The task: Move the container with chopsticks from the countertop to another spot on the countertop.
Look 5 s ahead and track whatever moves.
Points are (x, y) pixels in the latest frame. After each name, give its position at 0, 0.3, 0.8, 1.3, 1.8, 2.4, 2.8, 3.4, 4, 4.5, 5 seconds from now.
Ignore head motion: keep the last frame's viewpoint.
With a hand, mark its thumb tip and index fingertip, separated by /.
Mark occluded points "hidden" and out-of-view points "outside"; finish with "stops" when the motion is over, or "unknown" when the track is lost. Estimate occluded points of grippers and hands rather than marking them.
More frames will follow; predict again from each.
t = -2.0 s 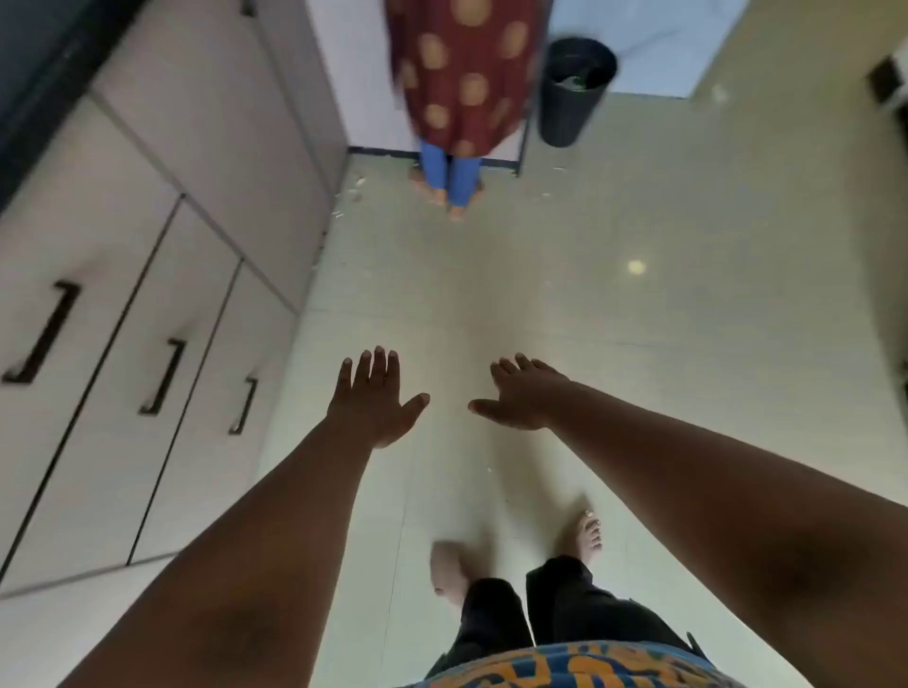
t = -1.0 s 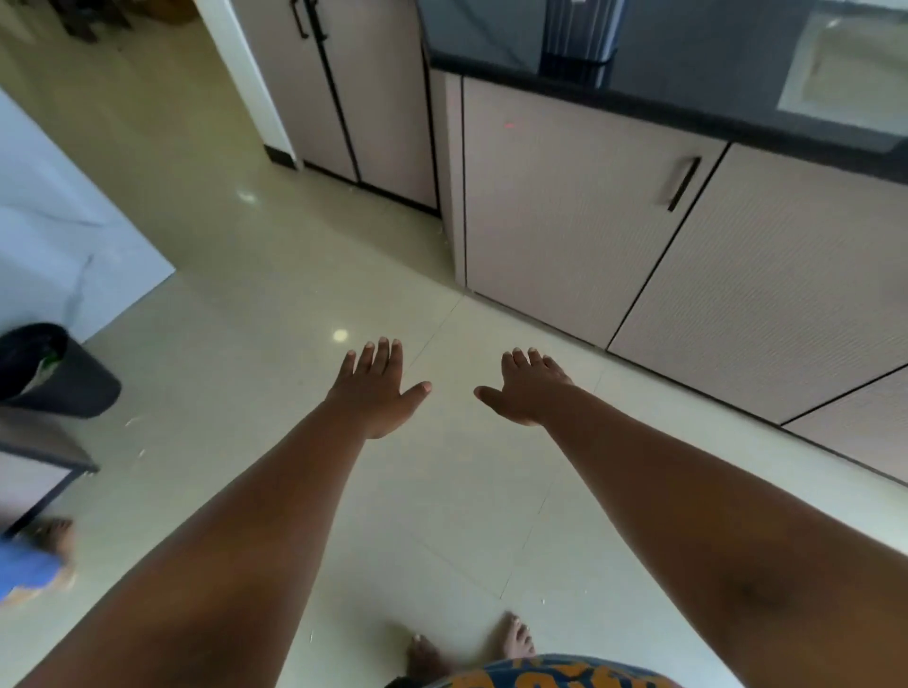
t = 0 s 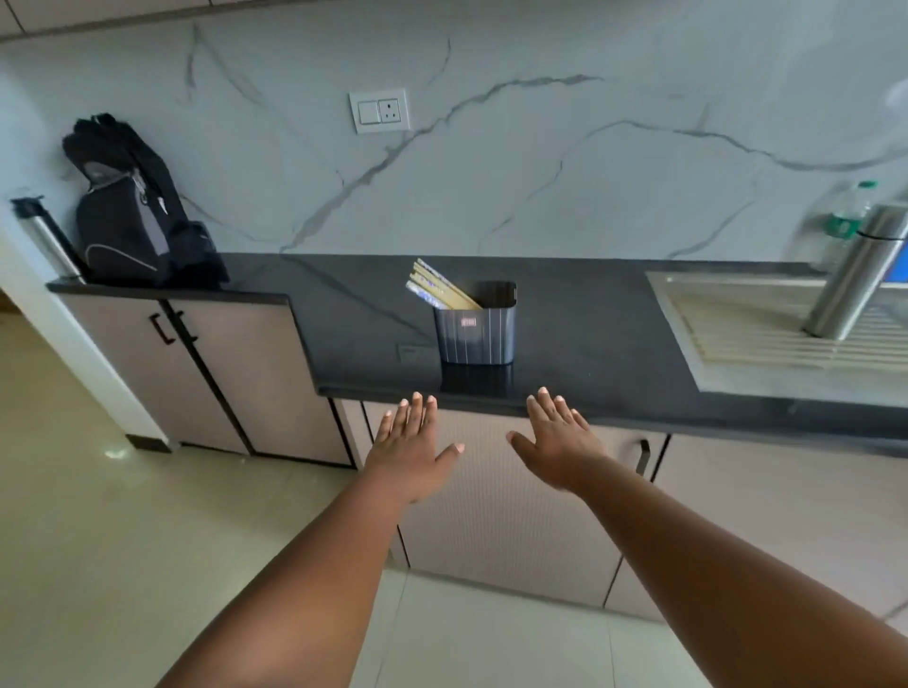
dark gray ribbed plastic container: (477, 326) (477, 326) (474, 328) (451, 317) (369, 356) outside hidden hidden hidden hidden hidden
bundle of wooden chopsticks with blue-white ends: (443, 289) (443, 289) (447, 300) (418, 292) (327, 350) outside hidden hidden hidden hidden hidden
left hand: (455, 440)/(429, 393) (434, 347)/(407, 322) (416, 305)/(430, 307) (397, 293)/(421, 299) (307, 370)/(326, 358) outside unknown
right hand: (511, 429)/(532, 391) (519, 330)/(539, 303) (513, 272)/(512, 289) (476, 265)/(461, 286) (370, 302)/(355, 326) outside unknown

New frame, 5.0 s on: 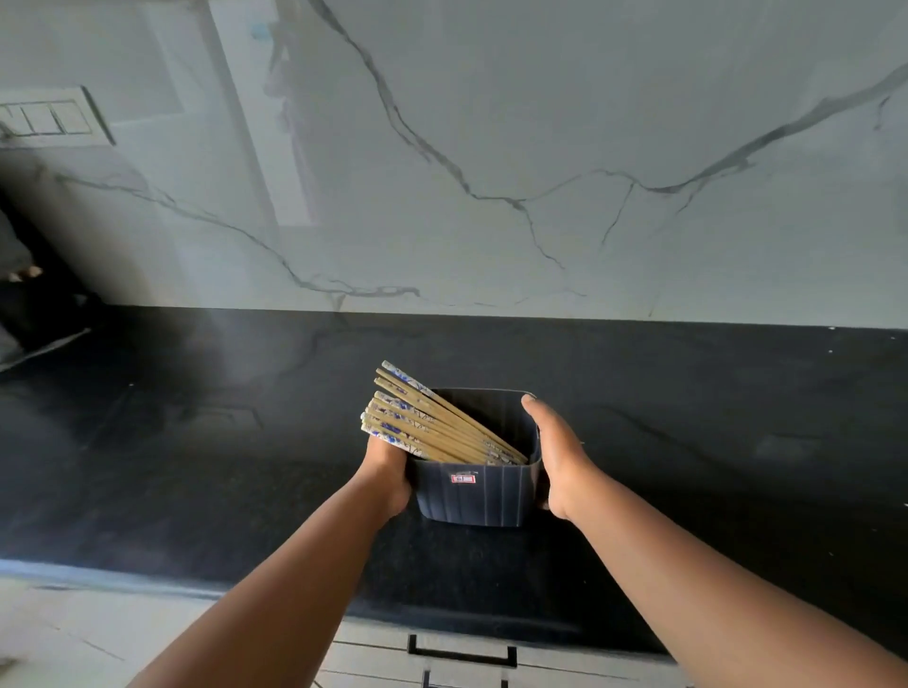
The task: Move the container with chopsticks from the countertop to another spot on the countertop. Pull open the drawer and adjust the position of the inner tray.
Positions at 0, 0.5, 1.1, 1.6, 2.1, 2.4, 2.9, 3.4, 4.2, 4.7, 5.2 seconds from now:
beige drawer with black handle: (463, 648) (463, 648) (463, 648) (463, 648) (460, 675) outside outside outside outside stops
white slotted plastic tray: hidden hidden hidden hidden hidden (442, 626) (442, 626) (442, 626) (426, 668) outside outside
bundle of wooden chopsticks with blue-white ends: (433, 424) (422, 409) (412, 412) stops
left hand: (400, 411)/(438, 424) (400, 455)/(414, 453) (408, 663)/(426, 614) outside/(442, 633) outside/(410, 680) outside/(368, 654) outside outside (358, 637)/(327, 615) outside outside
right hand: (519, 396)/(525, 421) (549, 430)/(529, 437) (470, 642)/(471, 612) (509, 687)/(488, 637) outside outside outside outside outside outside outside

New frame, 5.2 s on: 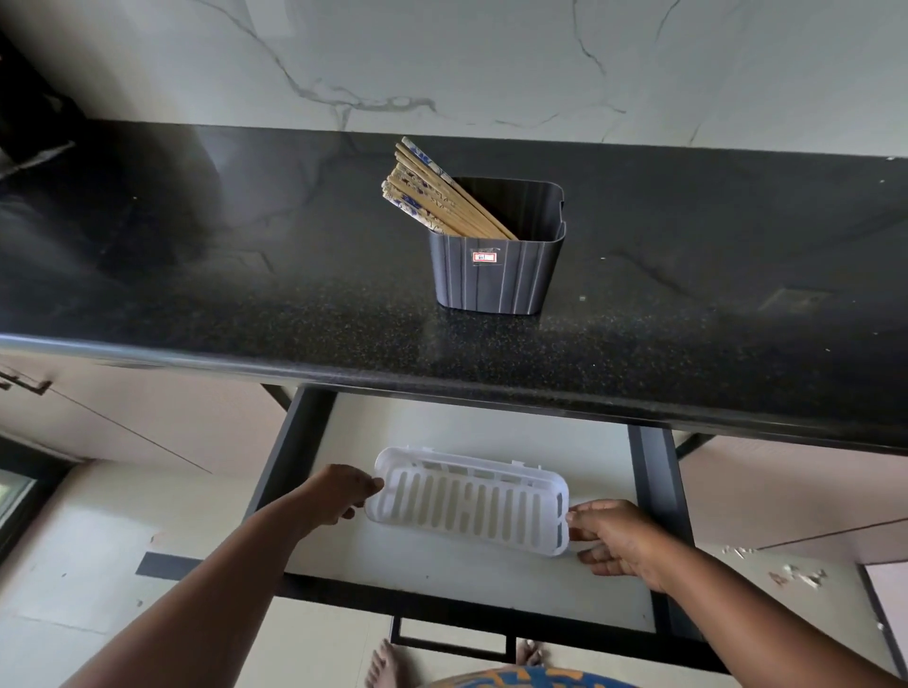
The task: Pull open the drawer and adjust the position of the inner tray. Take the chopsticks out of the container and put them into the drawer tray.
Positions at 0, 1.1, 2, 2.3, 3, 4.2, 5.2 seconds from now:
dark gray ribbed plastic container: (497, 248) (497, 248) (479, 292) (470, 287) stops
white slotted plastic tray: (470, 501) (425, 473) stops
bundle of wooden chopsticks with blue-white ends: (437, 197) (437, 197) (372, 185) (224, 126) stops
pair of wooden chopsticks with blue-white ends: hidden hidden hidden hidden (501, 206) (459, 133) (443, 135)
left hand: (383, 480)/(373, 491) (417, 253)/(420, 274) (440, 303)/(441, 270) (425, 331)/(395, 265) (366, 291)/(362, 250) (429, 109)/(466, 103) (467, 100)/(474, 95)
right hand: (567, 518)/(566, 520) (538, 278)/(533, 284) (509, 260)/(563, 211) (390, 269)/(404, 241) (483, 170)/(488, 165) outside outside

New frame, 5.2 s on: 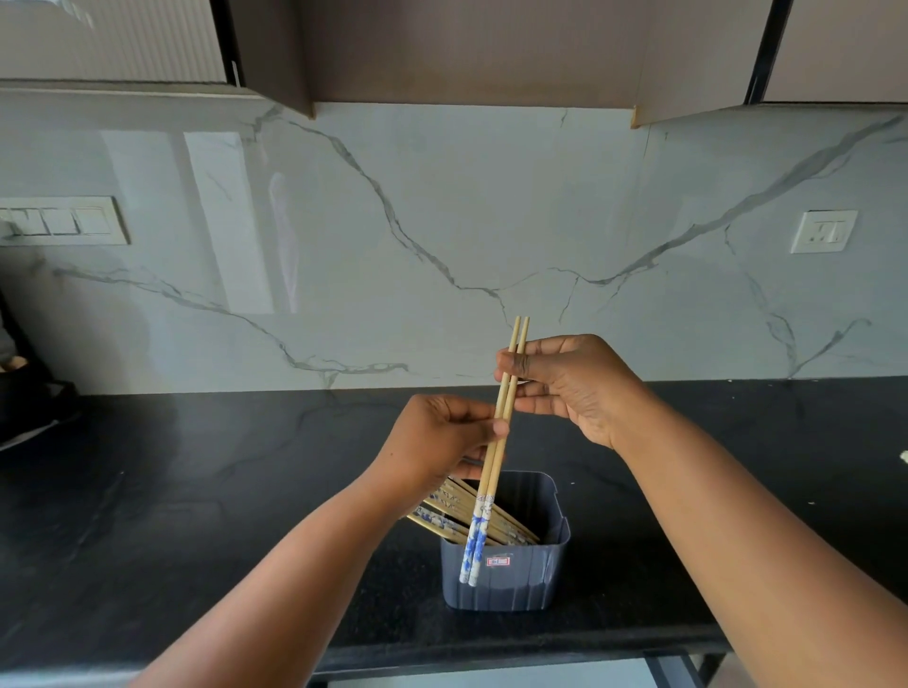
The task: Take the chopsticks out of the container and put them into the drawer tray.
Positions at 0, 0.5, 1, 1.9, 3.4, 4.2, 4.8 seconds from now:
pair of wooden chopsticks with blue-white ends: (495, 451) (494, 479) (515, 577) outside outside stops
pair of wooden chopsticks with blue-white ends: hidden hidden hidden hidden hidden (529, 412) (489, 482)
left hand: (505, 428)/(508, 423) (509, 471)/(512, 461) (415, 481)/(398, 430) (428, 568)/(395, 525) (426, 568)/(395, 524) (373, 480)/(363, 451) (476, 475)/(504, 466)
right hand: (497, 360)/(498, 359) (482, 400)/(482, 394) (478, 547)/(479, 550) outside (412, 535)/(434, 519) (539, 321)/(538, 323) (483, 365)/(484, 369)

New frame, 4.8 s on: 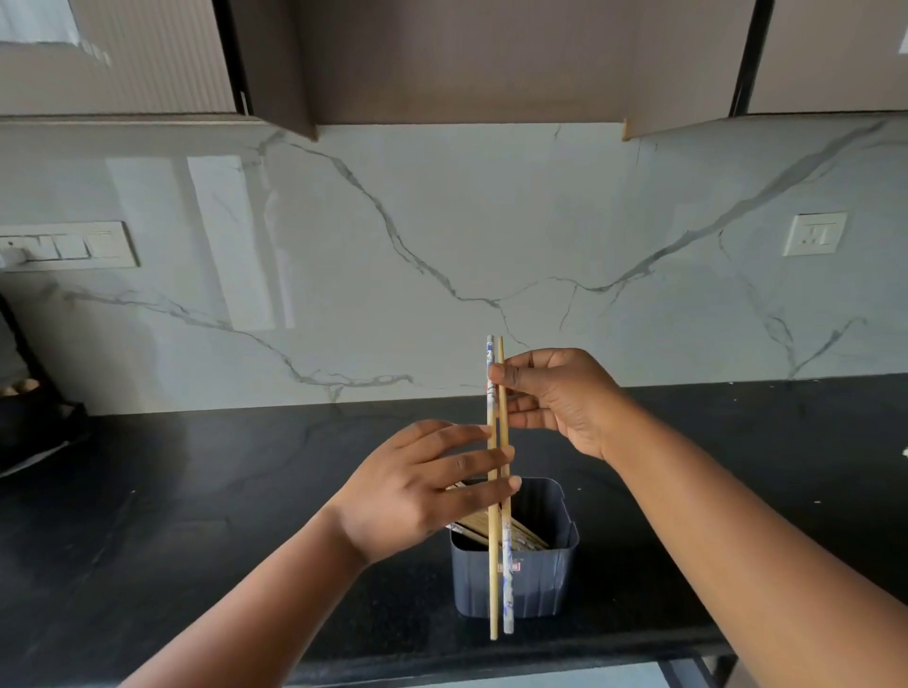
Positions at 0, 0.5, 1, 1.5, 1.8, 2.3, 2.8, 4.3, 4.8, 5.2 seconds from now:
pair of wooden chopsticks with blue-white ends: (498, 487) (486, 455) (486, 462) (482, 469) (496, 500) outside outside outside stops
left hand: (486, 480)/(512, 470) (502, 427)/(499, 427) (500, 433)/(501, 431) (497, 443)/(499, 442) (400, 402)/(403, 430) (416, 586)/(401, 549) (423, 588)/(407, 546) stops
right hand: (489, 373)/(490, 377) (482, 360)/(483, 357) (478, 372)/(481, 369) (480, 411)/(478, 402) (487, 454)/(486, 444) outside outside (465, 531)/(465, 532) (433, 527)/(450, 507) (444, 499)/(452, 494)

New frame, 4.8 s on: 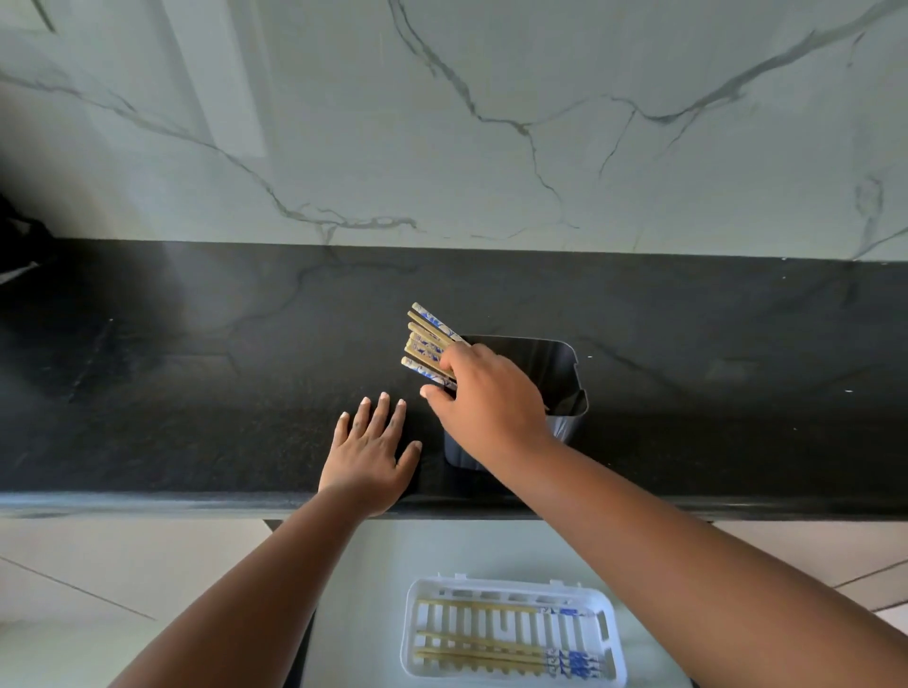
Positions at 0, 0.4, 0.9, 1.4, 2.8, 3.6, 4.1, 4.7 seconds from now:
pair of wooden chopsticks with blue-white ends: hidden (473, 380) (546, 297) (530, 327) (491, 340) (508, 332) (500, 591) (488, 609)
left hand: (415, 438)/(398, 395) (414, 438)/(397, 394) (386, 332)/(368, 296) (534, 288)/(542, 282) (502, 277)/(511, 271) (496, 308)/(498, 313) (380, 415)/(337, 384) (386, 421)/(343, 391)
right hand: (424, 382)/(445, 363) (439, 353)/(448, 349) (548, 234)/(548, 244) (560, 218)/(557, 222) (504, 400)/(481, 403) (498, 307)/(500, 306) (478, 590)/(481, 602) (465, 614)/(482, 618)

